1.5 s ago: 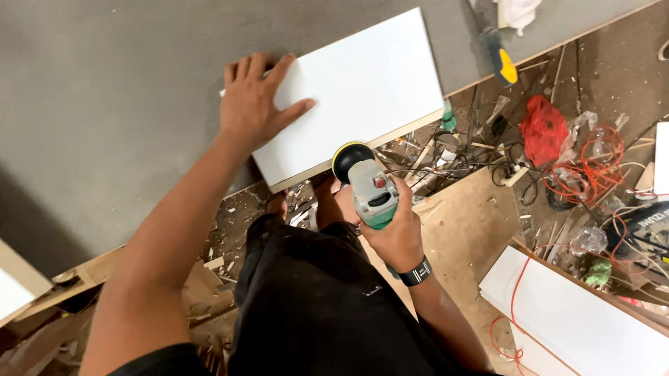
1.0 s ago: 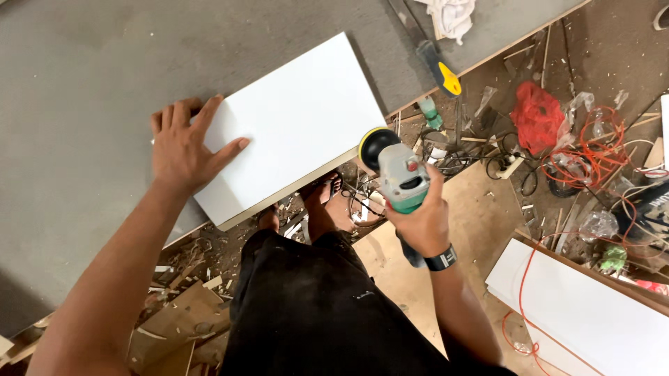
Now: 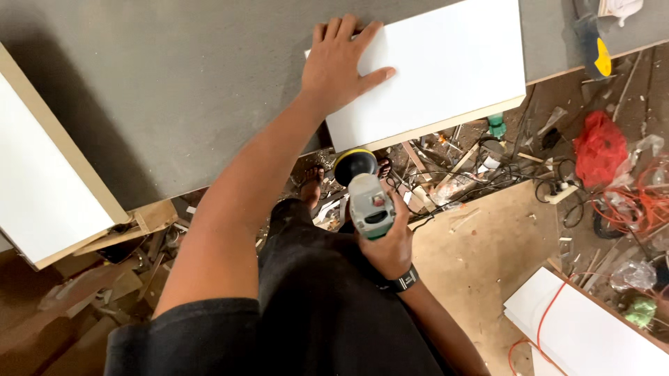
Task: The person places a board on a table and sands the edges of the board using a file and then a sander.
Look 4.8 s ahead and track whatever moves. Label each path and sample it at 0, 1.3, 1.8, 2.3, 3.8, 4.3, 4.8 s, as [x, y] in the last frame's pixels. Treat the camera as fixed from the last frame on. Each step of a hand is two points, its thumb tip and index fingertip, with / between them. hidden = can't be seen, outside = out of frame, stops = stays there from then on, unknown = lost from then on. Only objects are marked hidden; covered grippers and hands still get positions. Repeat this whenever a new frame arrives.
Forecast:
green and grey electric disc sander: [369, 204] [509, 152] [531, 168] [372, 201] [382, 192] [363, 198] [440, 178]
right hand: [357, 229]/[395, 192] [487, 168]/[539, 137] [502, 186]/[563, 155] [367, 232]/[395, 185] [371, 223]/[404, 180] [357, 228]/[386, 181] [414, 208]/[462, 169]

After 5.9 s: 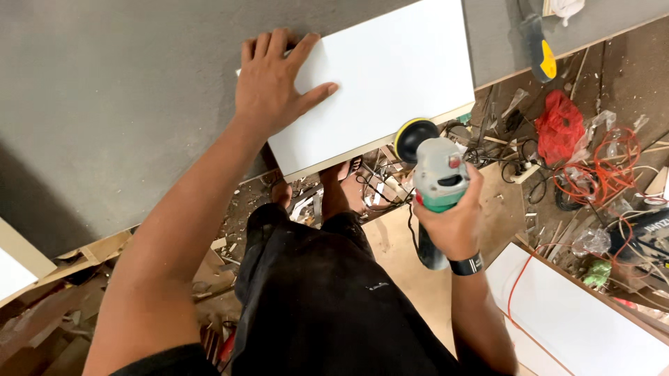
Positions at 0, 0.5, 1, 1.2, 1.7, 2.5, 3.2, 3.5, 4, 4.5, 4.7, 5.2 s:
green and grey electric disc sander: [438, 174] [387, 189] [491, 153] [503, 156] [440, 169] [495, 157] [473, 158] [404, 183] [302, 230] [318, 219] [340, 211] [316, 217]
right hand: [413, 203]/[461, 165] [377, 220]/[415, 173] [467, 179]/[516, 144] [471, 176]/[524, 138] [434, 198]/[468, 149] [474, 182]/[527, 143] [452, 182]/[501, 146] [386, 207]/[429, 171] [306, 258]/[322, 213] [312, 250]/[340, 204] [321, 238]/[363, 197] [313, 248]/[337, 201]

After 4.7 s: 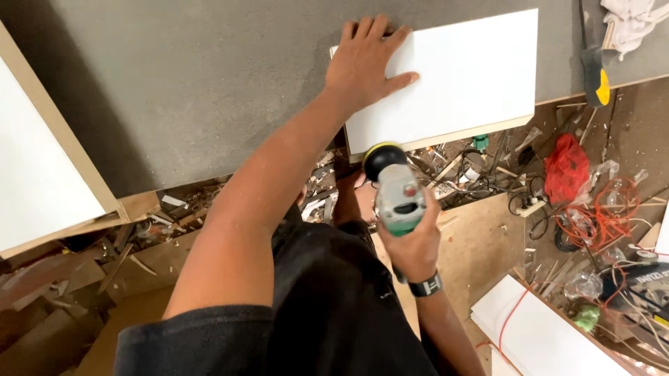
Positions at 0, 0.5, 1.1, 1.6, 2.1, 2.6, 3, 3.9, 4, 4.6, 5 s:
green and grey electric disc sander: [397, 196] [372, 200] [486, 174] [562, 171] [395, 202] [373, 200] [385, 200] [427, 189] [402, 193] [524, 168] [470, 174]
right hand: [374, 220]/[423, 186] [364, 229]/[397, 186] [464, 196]/[512, 164] [529, 188]/[589, 164] [385, 231]/[421, 190] [363, 227]/[398, 190] [372, 226]/[412, 190] [408, 215]/[452, 183] [392, 221]/[430, 182] [492, 191]/[547, 164] [456, 203]/[501, 164]

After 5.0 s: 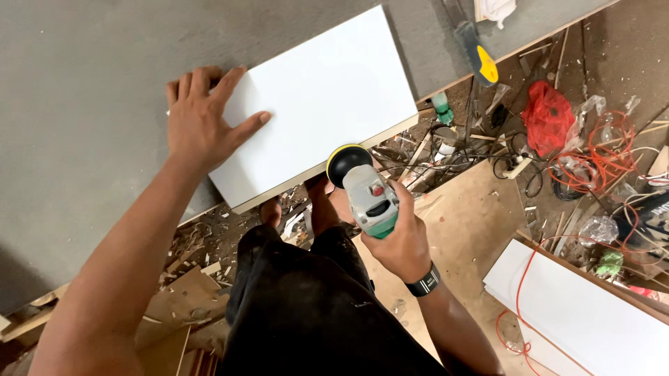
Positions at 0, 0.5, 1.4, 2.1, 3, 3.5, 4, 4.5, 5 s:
green and grey electric disc sander: [368, 197] [471, 151] [321, 218] [276, 245] [475, 156] [483, 197] [472, 187] [447, 153] [357, 193]
left hand: [268, 114]/[241, 73] [266, 114]/[240, 72] [266, 113]/[241, 69] [269, 110]/[244, 67] [266, 115]/[241, 65] [396, 122]/[407, 88] [365, 147]/[354, 83] [222, 186]/[214, 128] [203, 156]/[212, 130]
right hand: [361, 230]/[395, 180] [446, 180]/[495, 137] [310, 248]/[342, 206] [276, 269]/[295, 227] [448, 172]/[498, 141] [460, 208]/[502, 184] [450, 205]/[495, 173] [433, 182]/[469, 126] [352, 228]/[371, 169]

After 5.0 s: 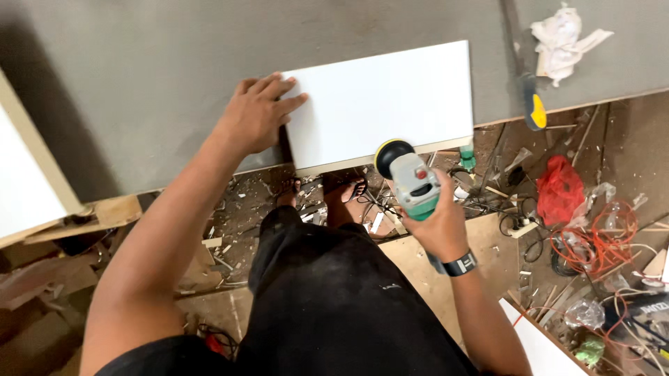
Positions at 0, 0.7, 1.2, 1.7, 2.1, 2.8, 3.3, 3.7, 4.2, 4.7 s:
green and grey electric disc sander: [412, 185] [362, 192] [526, 175] [479, 196] [446, 187] [514, 196] [510, 191] [514, 221] [500, 235] [446, 226]
left hand: [289, 120]/[304, 101] [305, 130]/[307, 98] [415, 148]/[421, 100] [456, 103]/[451, 69] [450, 96]/[447, 63] [474, 135]/[474, 87] [350, 166]/[353, 114] [358, 176]/[349, 136] [393, 170]/[433, 159] [431, 126]/[430, 74]
right hand: [399, 214]/[430, 168] [354, 222]/[383, 174] [498, 191]/[550, 167] [458, 215]/[502, 194] [435, 204]/[472, 177] [492, 205]/[538, 187] [489, 206]/[536, 181] [489, 224]/[537, 211] [477, 240]/[516, 229] [429, 238]/[456, 220]

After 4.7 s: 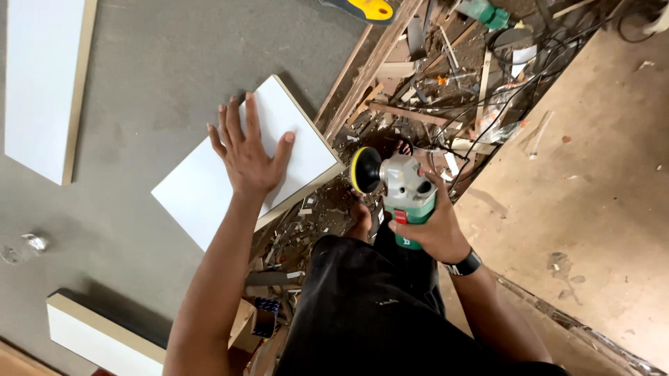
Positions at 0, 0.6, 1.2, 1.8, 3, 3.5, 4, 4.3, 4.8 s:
green and grey electric disc sander: [406, 191] [390, 194] [395, 200] [396, 201] [385, 198] [394, 202] [385, 201] [391, 204] [383, 202]
right hand: [387, 225]/[420, 170] [376, 223]/[405, 174] [381, 228]/[411, 181] [381, 229]/[412, 182] [370, 228]/[402, 179] [377, 229]/[409, 185] [370, 226]/[402, 180] [375, 230]/[407, 186] [369, 229]/[398, 182]

